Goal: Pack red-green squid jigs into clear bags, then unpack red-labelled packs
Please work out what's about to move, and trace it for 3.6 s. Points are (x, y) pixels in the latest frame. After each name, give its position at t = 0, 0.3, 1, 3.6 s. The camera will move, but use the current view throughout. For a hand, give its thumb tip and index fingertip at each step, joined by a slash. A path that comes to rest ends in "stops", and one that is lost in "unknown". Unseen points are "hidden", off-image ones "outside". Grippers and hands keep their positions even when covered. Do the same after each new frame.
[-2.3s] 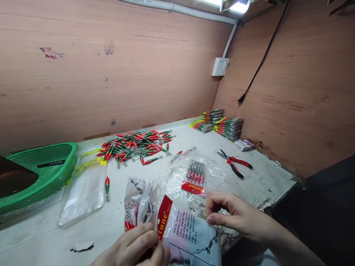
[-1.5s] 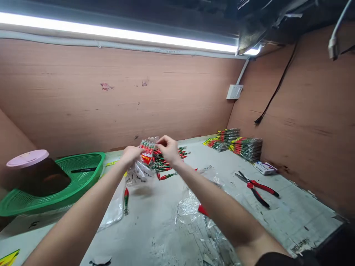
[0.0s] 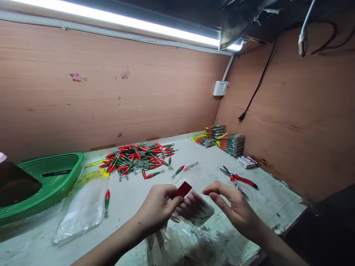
bunch of empty printed wrappers: (164, 240) (154, 240) (152, 240) (166, 204)
red-labelled squid jig pack: (193, 204) (185, 206) (171, 204) (171, 148)
left hand: (185, 198)/(185, 205) (182, 198)/(178, 208) (169, 193)/(170, 195) (153, 150)/(162, 151)
right hand: (210, 196)/(203, 196) (205, 203)/(207, 207) (195, 197)/(197, 197) (224, 224)/(225, 205)

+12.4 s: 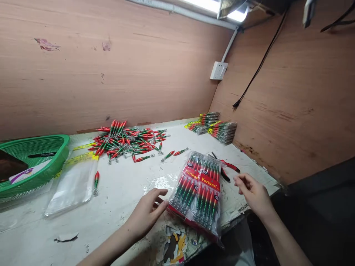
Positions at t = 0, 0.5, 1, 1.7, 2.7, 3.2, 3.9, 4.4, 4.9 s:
large clear bag of Fortune jig packs: (197, 194) (197, 194) (200, 186) (187, 186) (185, 185) (181, 182) (182, 182) (187, 178) (191, 198)
left hand: (167, 201)/(169, 195) (167, 215)/(165, 208) unknown
right hand: (234, 175)/(234, 178) (220, 156)/(220, 158) (216, 145)/(218, 150) (196, 244)/(190, 240) (176, 217)/(175, 226) unknown

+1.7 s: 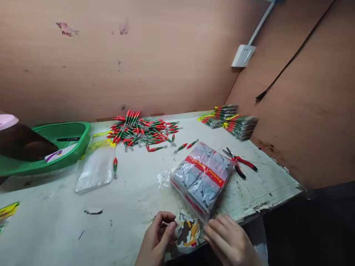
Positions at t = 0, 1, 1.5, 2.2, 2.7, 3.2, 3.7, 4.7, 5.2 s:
large clear bag of Fortune jig packs: (201, 178) (199, 177) (194, 174) (197, 175) (203, 171) (208, 190) (211, 164) (195, 177) (199, 177)
left hand: (175, 221)/(175, 221) (188, 201)/(186, 210) (190, 207)/(188, 212) (172, 192)/(170, 188) (169, 184)/(171, 191) (170, 187)/(167, 197) (154, 180)/(145, 190) (168, 159)/(174, 156) (170, 172)/(175, 170)
right hand: (211, 233)/(203, 228) (191, 207)/(189, 214) unknown

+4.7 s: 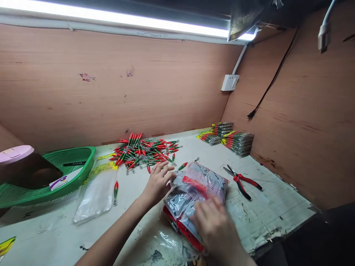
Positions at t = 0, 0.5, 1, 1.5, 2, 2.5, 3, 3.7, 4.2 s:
large clear bag of Fortune jig packs: (195, 201) (198, 201) (193, 204) (193, 204) (193, 204) (194, 197) (194, 193) stops
red-labelled squid jig pack: hidden hidden (182, 198) (180, 214) (165, 130) (144, 135) (184, 125) (194, 152) (196, 146)
red-labelled squid jig pack: hidden hidden hidden hidden hidden hidden hidden (170, 160) (164, 175)
left hand: (170, 180)/(175, 177) (170, 195)/(176, 194) (160, 191)/(159, 175) (162, 204)/(170, 205) (155, 131)/(154, 137) (132, 126)/(130, 127) (188, 188)/(191, 186) (160, 154)/(159, 157) (156, 177)/(163, 176)
right hand: (196, 213)/(192, 211) (217, 189)/(217, 188) (196, 191)/(192, 196) (195, 188)/(192, 193) (168, 120)/(169, 124) (151, 125)/(154, 124) (181, 119)/(182, 120) (182, 157)/(187, 162) (182, 153)/(187, 158)

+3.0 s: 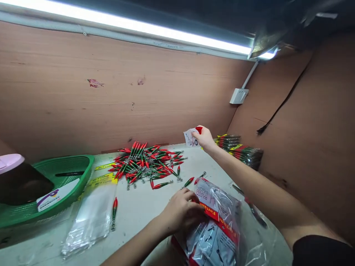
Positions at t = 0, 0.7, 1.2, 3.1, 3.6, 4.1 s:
large clear bag of Fortune jig packs: (214, 225) (210, 223) (210, 223) (210, 223) (207, 236) (209, 236)
red-labelled squid jig pack: (192, 137) (209, 172) (212, 165) hidden hidden hidden
red-labelled squid jig pack: hidden (181, 179) (177, 200) (120, 139) (178, 205) (175, 200)
left hand: (198, 210)/(202, 208) (170, 172)/(168, 174) (169, 204)/(176, 202) (116, 135)/(113, 136) (181, 211)/(184, 204) (190, 211)/(190, 190)
right hand: (189, 130)/(190, 131) (195, 178)/(200, 182) (197, 173)/(200, 178) (171, 181)/(167, 182) (206, 214)/(211, 208) (220, 200)/(222, 211)

